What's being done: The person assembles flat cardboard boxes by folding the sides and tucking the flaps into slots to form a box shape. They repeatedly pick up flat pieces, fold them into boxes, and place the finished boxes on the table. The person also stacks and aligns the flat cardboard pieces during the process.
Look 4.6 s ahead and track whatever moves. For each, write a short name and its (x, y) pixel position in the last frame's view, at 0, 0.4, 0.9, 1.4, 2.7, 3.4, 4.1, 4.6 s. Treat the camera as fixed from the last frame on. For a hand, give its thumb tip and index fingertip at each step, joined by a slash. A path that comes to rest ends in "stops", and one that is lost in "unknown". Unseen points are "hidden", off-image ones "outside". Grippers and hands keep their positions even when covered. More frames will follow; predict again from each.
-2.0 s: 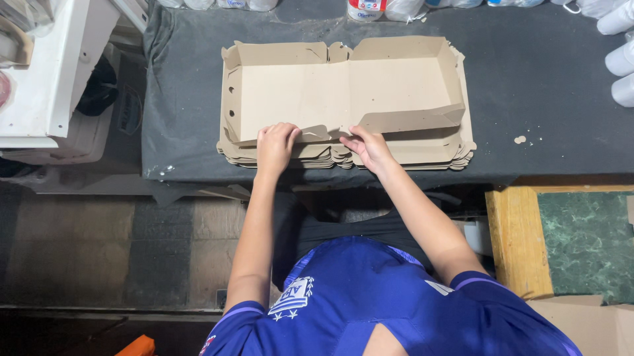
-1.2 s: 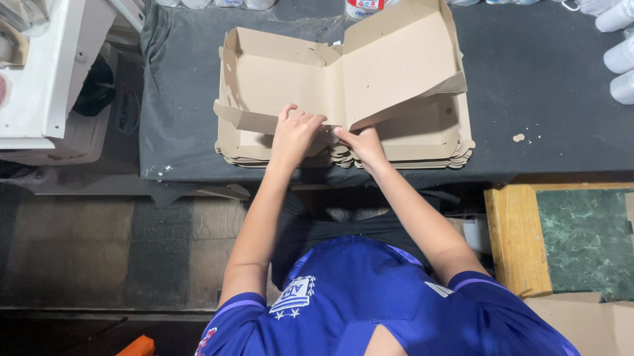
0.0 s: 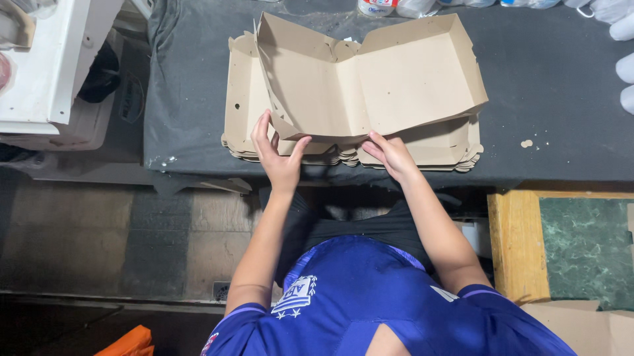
brown cardboard clamshell box: (359, 89) (368, 85) (377, 78) (379, 77) (392, 87) (397, 95) (390, 109) (379, 117)
left hand: (309, 137)/(264, 113) (336, 137)/(322, 111) (352, 141)/(348, 121) (355, 146)/(347, 130) (378, 181)/(371, 175) (374, 178)/(370, 173) (345, 157)/(339, 162) (339, 114)/(317, 79)
right hand: (371, 133)/(376, 130) (377, 146)/(374, 140) (356, 141)/(353, 119) (360, 135)/(351, 118) outside/(405, 6) (389, 41)/(384, 29) (364, 62)/(369, 49) (358, 69)/(351, 56)

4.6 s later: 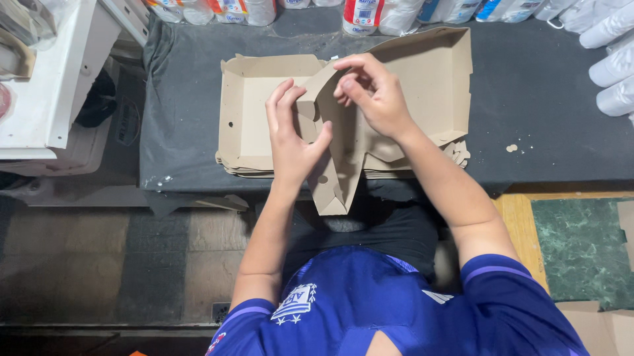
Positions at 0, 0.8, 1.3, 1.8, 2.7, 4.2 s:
brown cardboard clamshell box: (365, 124) (381, 92) (374, 92) (375, 93) (390, 108) (392, 102)
left hand: (326, 123)/(304, 91) (310, 154)/(302, 133) (284, 163)/(279, 141) (290, 161)/(283, 137) (340, 158)/(347, 142) (328, 163)/(313, 131)
right hand: (342, 80)/(335, 69) (380, 68)/(373, 35) (387, 49)/(370, 43) (375, 60)/(366, 53) (375, 58)/(378, 43) (444, 138)/(472, 100)

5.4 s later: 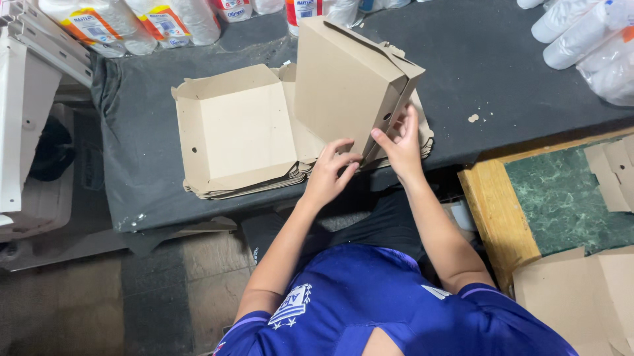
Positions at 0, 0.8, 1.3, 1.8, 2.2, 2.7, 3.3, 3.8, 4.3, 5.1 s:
brown cardboard clamshell box: (352, 91) (358, 86) (363, 89) (436, 95) (500, 85) (525, 80) (522, 83) (518, 85) stops
brown cardboard clamshell box: (253, 129) (253, 129) (253, 129) (253, 129) (253, 129) (253, 129) (253, 129) (300, 118) (300, 122) (299, 124)
left hand: (357, 164)/(361, 156) (374, 157)/(334, 121) (352, 144)/(310, 120) (391, 142)/(373, 117) (420, 157)/(412, 126) (417, 170)/(417, 151) (393, 159)/(399, 146) (386, 156)/(391, 153) (387, 166)/(391, 163) (396, 150)/(394, 155)
right hand: (368, 129)/(405, 97) (371, 170)/(375, 135) (378, 173)/(379, 168) (419, 169)/(429, 157) (473, 147)/(480, 147) (507, 116)/(513, 123) (499, 128)/(516, 129) (410, 138)/(421, 124) (414, 155)/(403, 133) (409, 170)/(402, 153)

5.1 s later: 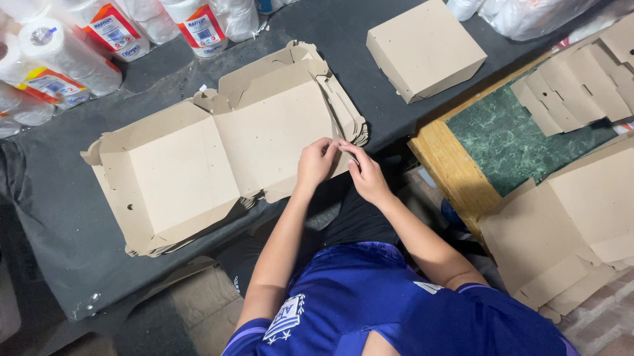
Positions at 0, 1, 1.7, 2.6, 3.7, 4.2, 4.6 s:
brown cardboard clamshell box: (228, 150) (233, 147) (251, 140) (250, 138) (243, 134) (254, 136) (247, 138)
left hand: (336, 144)/(337, 149) (348, 162)/(349, 163) (329, 189)/(329, 189) (317, 182)/(316, 182) (277, 189)/(278, 182) (291, 181)/(296, 165) (265, 198)/(269, 181)
right hand: (352, 161)/(340, 147) (350, 147)/(353, 132) (383, 63)/(362, 65) (344, 73)/(331, 64) (349, 97)/(340, 89) (296, 170)/(302, 148) (295, 163)/(302, 140)

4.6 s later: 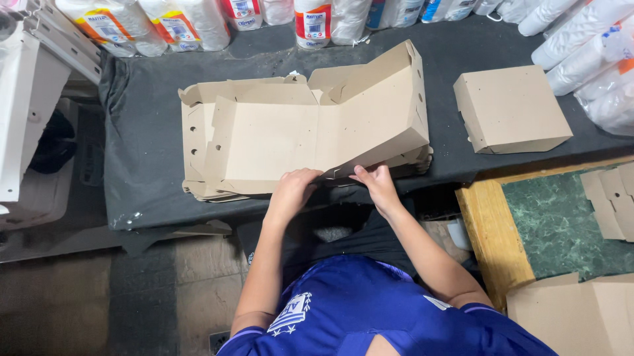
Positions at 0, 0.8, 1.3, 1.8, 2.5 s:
left hand: (315, 189)/(324, 174) (318, 179)/(323, 172) (321, 179)/(325, 160) (334, 166)/(336, 157) (344, 164)/(331, 169)
right hand: (353, 168)/(366, 150) (344, 166)/(374, 140) (347, 165)/(378, 143) (333, 177)/(367, 144) (337, 175)/(361, 145)

